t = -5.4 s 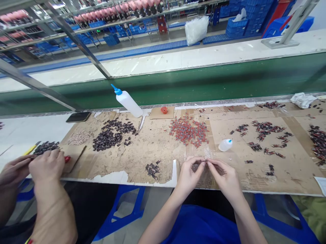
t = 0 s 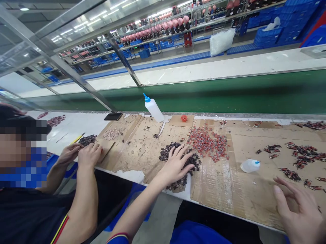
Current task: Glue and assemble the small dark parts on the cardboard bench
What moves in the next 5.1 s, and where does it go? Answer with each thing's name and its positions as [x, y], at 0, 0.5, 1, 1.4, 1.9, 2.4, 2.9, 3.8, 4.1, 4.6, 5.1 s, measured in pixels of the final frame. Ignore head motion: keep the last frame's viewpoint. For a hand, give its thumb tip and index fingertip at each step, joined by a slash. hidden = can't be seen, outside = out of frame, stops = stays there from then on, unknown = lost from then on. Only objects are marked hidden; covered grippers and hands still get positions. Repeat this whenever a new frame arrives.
small glue bottle with blue tip: [250, 165] [250, 167] [258, 177] [275, 189] [251, 183] [240, 179] [241, 178] [258, 169] [250, 169] [248, 166] [248, 166]
small dark part: hidden hidden hidden [224, 180] [218, 178] [219, 177] [219, 177] [218, 177] [218, 177] [218, 177] hidden
left hand: [192, 165]/[194, 154] [201, 157]/[204, 159] [206, 165]/[211, 168] [224, 179]/[225, 181] [215, 179]/[219, 177] [216, 178]/[218, 176] [216, 178]/[218, 177] [213, 172]/[216, 171] [213, 161]/[217, 162] [216, 165]/[219, 168] [222, 179]/[223, 179]
right hand: [272, 186]/[274, 183] [241, 173]/[253, 158] [245, 176]/[255, 175] [279, 187]/[272, 183] [249, 176]/[249, 184] [235, 173]/[237, 179] [238, 172]/[238, 179] [252, 174]/[267, 177] [241, 171]/[263, 170] [229, 185]/[239, 179] [232, 183]/[230, 180]

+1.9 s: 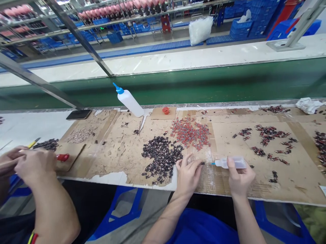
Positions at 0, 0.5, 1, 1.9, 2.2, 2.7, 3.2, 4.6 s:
small glue bottle with blue tip: [229, 163] [221, 160] [222, 160] [235, 150] [229, 151] [227, 149] stops
small dark part: [202, 163] [203, 162] [203, 162] [202, 162] [202, 162] [202, 162] hidden [209, 167]
left hand: [200, 165]/[203, 162] [200, 163]/[202, 161] [200, 163]/[203, 162] [197, 158]/[200, 157] [197, 149]/[201, 149] [200, 152]/[203, 154] [205, 163]/[206, 164] [207, 167]/[213, 168]
right hand: [227, 157]/[228, 164] [216, 156]/[218, 161] [219, 155]/[219, 161] [230, 154]/[242, 155] [222, 153]/[239, 150] [212, 168]/[220, 161] [214, 165]/[212, 164] [211, 167]/[213, 172]

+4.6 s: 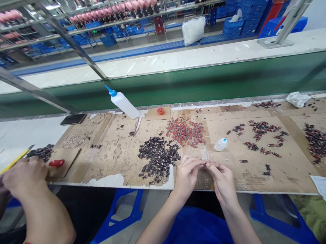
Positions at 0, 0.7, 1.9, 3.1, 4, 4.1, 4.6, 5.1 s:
small glue bottle with blue tip: [221, 144] [221, 144] [221, 144] [226, 156] [216, 162] [216, 162] [217, 162] [222, 160]
small dark part: [204, 163] [203, 162] [224, 160] hidden hidden hidden hidden hidden
small red part: [207, 163] [205, 162] [226, 161] hidden hidden hidden hidden hidden
left hand: [202, 164]/[208, 164] [202, 166]/[205, 165] [202, 160]/[204, 153] [194, 163]/[197, 163] stops
right hand: [206, 163]/[209, 168] [206, 167]/[202, 165] [227, 162]/[227, 162] [225, 155]/[224, 155] [213, 158]/[213, 164] [212, 158]/[213, 164] [214, 158]/[214, 165] [222, 156]/[221, 160]

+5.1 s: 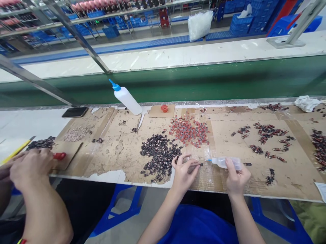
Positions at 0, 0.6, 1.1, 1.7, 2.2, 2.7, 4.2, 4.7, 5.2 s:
small glue bottle with blue tip: [226, 163] [224, 151] [225, 151] [225, 151] [225, 151] [225, 151] [225, 151] [225, 151] [230, 157]
small dark part: [201, 164] [200, 164] [201, 165] [202, 165] [204, 164] [203, 168] [216, 169] hidden hidden
small red part: hidden hidden [211, 164] [215, 164] [207, 163] [206, 168] [219, 170] hidden hidden
left hand: [197, 166]/[199, 165] [184, 145]/[187, 147] [209, 168]/[211, 169] [198, 165]/[201, 165] [200, 164]/[205, 164] [198, 166]/[204, 167] [212, 172]/[215, 170] [181, 158]/[188, 159] [189, 163]/[192, 163]
right hand: [226, 159]/[224, 163] [216, 156]/[235, 145] [212, 166]/[214, 165] [217, 168]/[214, 164] [209, 168]/[203, 163] [205, 169]/[207, 162] [221, 174]/[218, 171] [220, 156]/[228, 145] [223, 161]/[222, 155]

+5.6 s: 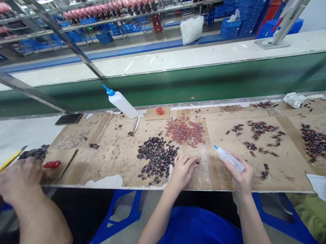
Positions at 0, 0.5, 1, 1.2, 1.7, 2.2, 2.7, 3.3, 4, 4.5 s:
small glue bottle with blue tip: [230, 159] [220, 162] [216, 162] [217, 162] [217, 161] [228, 149] stops
small red part: hidden hidden hidden hidden hidden hidden hidden [198, 153] [204, 160] [205, 161]
left hand: [196, 164]/[199, 159] [195, 163]/[197, 159] [195, 162]/[197, 161] [195, 162]/[197, 161] [195, 163]/[197, 162] [192, 154]/[194, 151] [187, 143]/[189, 144] [195, 153]/[199, 155] [196, 161]/[201, 161] [200, 164]/[204, 163]
right hand: [223, 160]/[224, 154] [217, 158]/[216, 163] [212, 157]/[213, 163] [214, 157]/[214, 164] [214, 156]/[215, 164] [222, 153]/[234, 149] [223, 164]/[239, 157] [201, 158]/[202, 155] [205, 161]/[203, 161] [205, 165]/[203, 164]

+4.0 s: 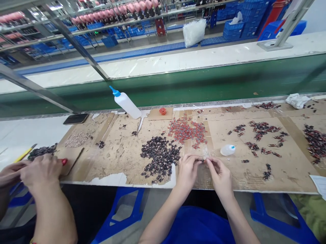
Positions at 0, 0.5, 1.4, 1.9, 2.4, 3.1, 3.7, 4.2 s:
small glue bottle with blue tip: [227, 150] [227, 150] [227, 150] [227, 150] [232, 155] [218, 159] stops
small dark part: [202, 161] [204, 161] [208, 164] hidden hidden hidden hidden hidden
small red part: [206, 159] [207, 160] [211, 164] hidden hidden hidden hidden hidden
left hand: [198, 161]/[203, 160] [202, 163]/[206, 162] [208, 167]/[212, 165] [178, 146]/[181, 147] [201, 162]/[203, 162] [197, 164]/[201, 161] stops
right hand: [207, 161]/[205, 161] [206, 164]/[205, 163] [212, 168]/[209, 167] [226, 158]/[234, 148] [225, 159]/[232, 155] [216, 155]/[217, 161] [216, 155]/[218, 161] [220, 154]/[221, 160]

